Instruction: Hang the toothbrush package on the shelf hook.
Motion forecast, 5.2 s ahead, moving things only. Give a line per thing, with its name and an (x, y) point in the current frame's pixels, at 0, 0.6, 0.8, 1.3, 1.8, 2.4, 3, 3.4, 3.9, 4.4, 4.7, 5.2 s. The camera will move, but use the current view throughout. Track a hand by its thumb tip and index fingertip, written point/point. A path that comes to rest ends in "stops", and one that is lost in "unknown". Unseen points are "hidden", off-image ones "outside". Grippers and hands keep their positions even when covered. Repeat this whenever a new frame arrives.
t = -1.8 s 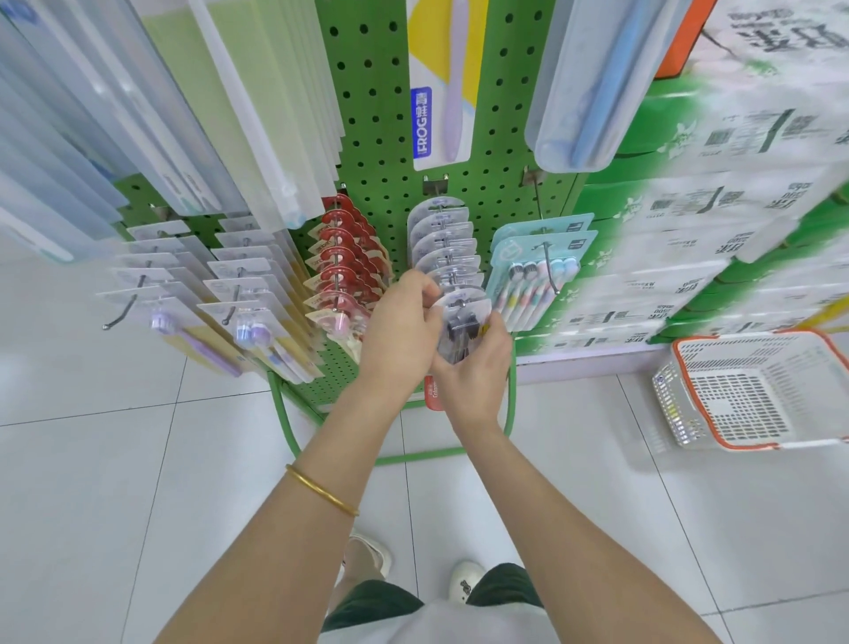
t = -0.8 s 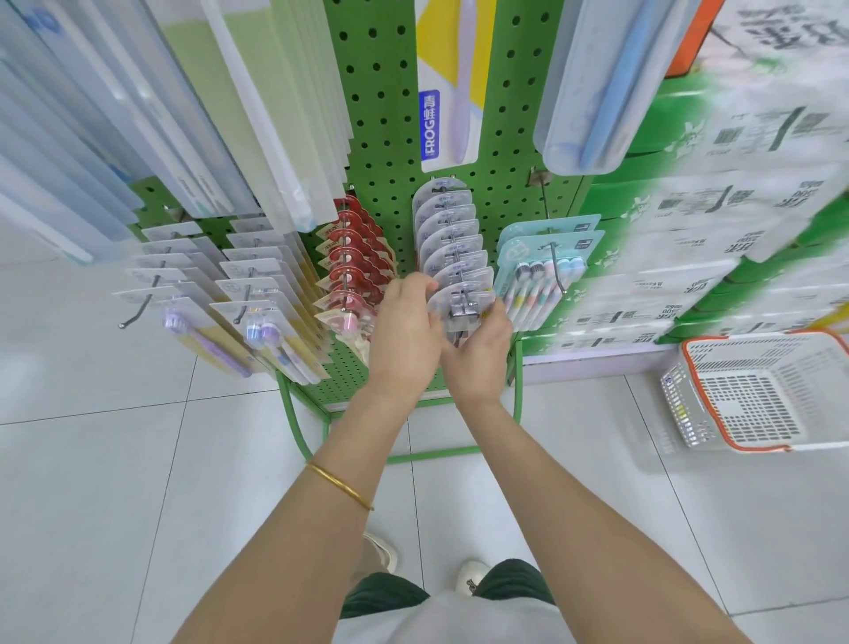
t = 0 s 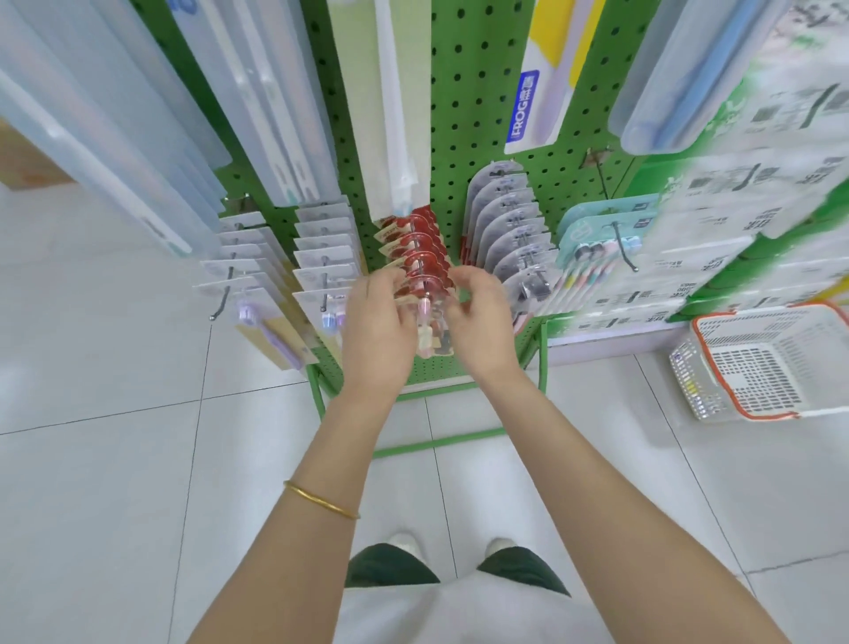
red and yellow toothbrush package: (428, 323) (434, 342) (446, 372) (507, 399) (538, 390) (559, 340) (520, 354) (511, 395) (499, 395) (487, 391) (458, 384) (440, 353)
left hand: (395, 306)/(398, 270) (389, 318)/(406, 283) (397, 322)/(407, 296) (520, 345)/(492, 329) (542, 322)/(469, 288) (581, 467)/(533, 332) (531, 403)/(533, 398) (488, 288)/(483, 285) (474, 279)/(490, 277) (483, 312)/(484, 309) (436, 320)/(433, 311) (416, 312)/(416, 309)
right hand: (448, 292)/(449, 270) (458, 298)/(454, 302) (472, 313)/(466, 315) (534, 315)/(523, 318) (564, 337)/(553, 350) (599, 300)/(582, 310) (550, 335)/(550, 343) (525, 370)/(525, 368) (510, 360)/(461, 349) (437, 369)/(486, 317) (458, 343)/(467, 324) (457, 331)/(453, 323)

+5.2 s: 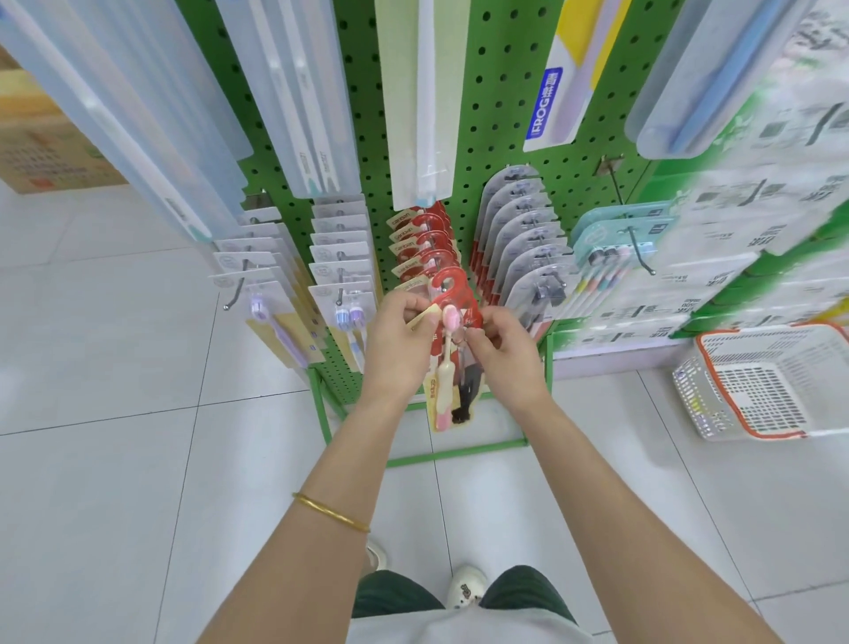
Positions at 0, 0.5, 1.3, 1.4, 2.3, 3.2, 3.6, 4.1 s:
red and yellow toothbrush package: (454, 352) (447, 339) (444, 320) stops
red and yellow toothbrush package: (438, 310) (438, 310) (441, 265) (445, 264) (580, 414) (611, 359) (639, 337) (585, 386)
left hand: (432, 308)/(432, 305) (422, 300)/(426, 302) (427, 313)/(412, 271) (427, 323)/(415, 274) (579, 336)/(568, 335) (620, 453)/(578, 358) (572, 446)/(595, 348) (569, 390)/(566, 379)
right hand: (471, 330)/(467, 322) (472, 313)/(463, 293) (458, 246)/(451, 249) (463, 247)/(456, 249) (616, 310)/(604, 307) (632, 323)/(628, 332) (681, 314)/(620, 316) (589, 360)/(596, 344)

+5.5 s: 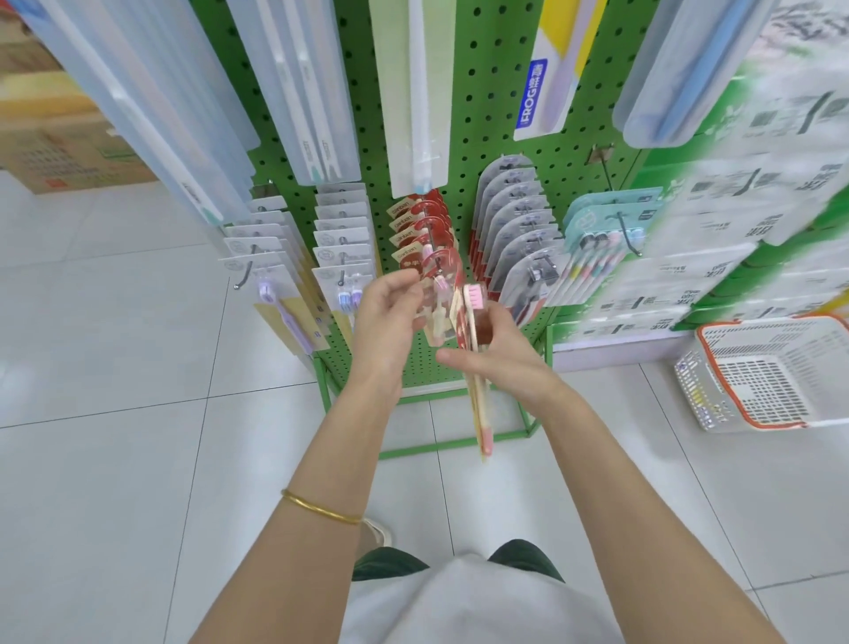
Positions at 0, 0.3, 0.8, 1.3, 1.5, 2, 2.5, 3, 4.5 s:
red and yellow toothbrush package: (471, 352) (456, 336) (443, 305) (450, 292) stops
red and yellow toothbrush package: (429, 256) (429, 256) (429, 256) (429, 256) (428, 233) (434, 232) (487, 296) (546, 360) (571, 294)
left hand: (418, 286)/(420, 272) (442, 285)/(432, 272) (423, 294)/(432, 287) (408, 284)/(416, 274) (406, 290)/(410, 260) (419, 291)/(417, 253) (443, 292)/(450, 260) (559, 309)/(534, 283) (539, 389)/(541, 303)
right hand: (430, 358)/(459, 308) (411, 347)/(472, 294) (450, 333)/(472, 279) (472, 219)/(460, 205) (447, 212)/(439, 205) (449, 211)/(445, 216) (494, 232)/(489, 243) (586, 273)/(576, 278) (612, 262)/(584, 278)

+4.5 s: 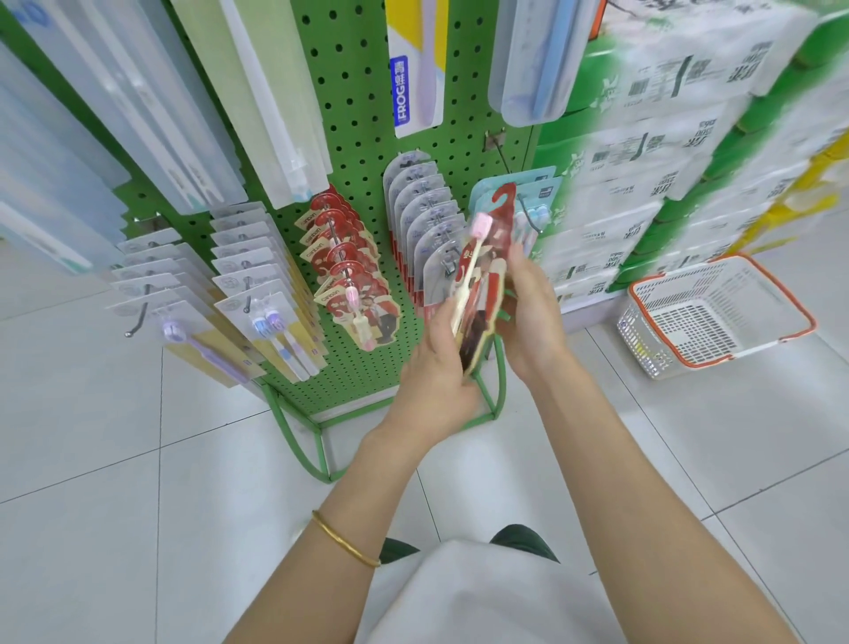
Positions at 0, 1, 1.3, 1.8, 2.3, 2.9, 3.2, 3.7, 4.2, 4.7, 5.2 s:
red and yellow toothbrush package: (482, 281) (426, 359) (408, 380) (388, 351) (355, 318) (346, 293) (357, 299) stops
red and yellow toothbrush package: hidden hidden hidden hidden hidden hidden hidden (331, 225) (337, 218) (380, 258) (422, 310)
left hand: (465, 379)/(453, 295) (392, 270)/(400, 267) (375, 284)/(389, 284) (322, 287)/(326, 272) (332, 297)/(326, 270) (332, 296)/(330, 267) (334, 300)/(333, 264) (330, 302)/(335, 267) (337, 296)/(344, 260) (338, 300)/(346, 260) (377, 293)/(379, 258)
right hand: (508, 245)/(485, 264) (426, 329)/(423, 324) (406, 341)/(373, 340) (335, 348)/(381, 290) (328, 332)/(379, 294) (336, 298)/(374, 280) (366, 322)/(387, 278) (343, 210)/(339, 208) (351, 201)/(346, 204) (388, 220)/(385, 236) (433, 238)/(430, 251)

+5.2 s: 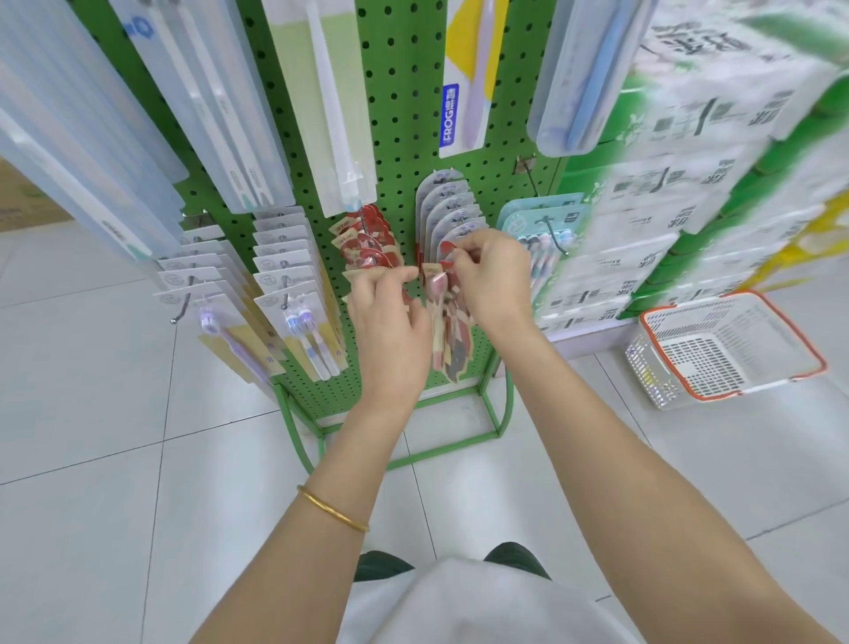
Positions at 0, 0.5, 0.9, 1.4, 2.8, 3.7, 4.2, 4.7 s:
red and yellow toothbrush package: (450, 319) (492, 349) (489, 355) (518, 309) (471, 359) (441, 356) (387, 336) (377, 298)
left hand: (409, 299)/(413, 267) (493, 299)/(477, 281) (464, 266)/(437, 254) (532, 355)/(504, 284) (445, 264)/(445, 258) (386, 284)/(399, 267) (339, 304)/(351, 278) (351, 305)/(360, 277)
right hand: (465, 251)/(460, 264) (494, 250)/(491, 262) (484, 295)/(472, 316) (535, 267)/(529, 281) (473, 329)/(465, 310) (418, 358)/(421, 326) (359, 354)/(413, 307) (358, 313)/(404, 296)

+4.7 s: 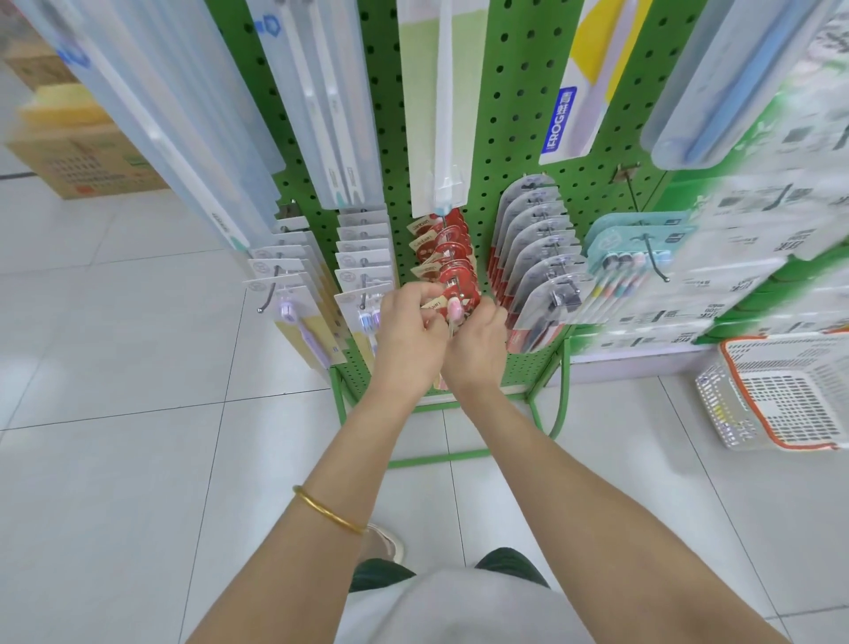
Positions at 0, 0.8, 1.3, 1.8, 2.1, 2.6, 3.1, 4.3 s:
red and yellow toothbrush package: (456, 308) (466, 313) (472, 323) stops
red and yellow toothbrush package: hidden hidden (444, 229) (462, 226) (491, 272) (549, 320) (579, 387) (619, 330)
left hand: (429, 312)/(440, 284) (438, 318)/(449, 281) (445, 324)/(461, 284) (460, 320)/(471, 280) (466, 323)/(475, 283) (513, 298)/(509, 263) (591, 299)/(565, 296) (606, 431)/(594, 304)
right hand: (431, 318)/(478, 304) (501, 283)/(497, 247) (462, 206)/(455, 210) (476, 210)/(473, 212) (500, 232)/(494, 244) (575, 245)/(567, 258) (628, 286)/(617, 297) (651, 307)/(643, 317)

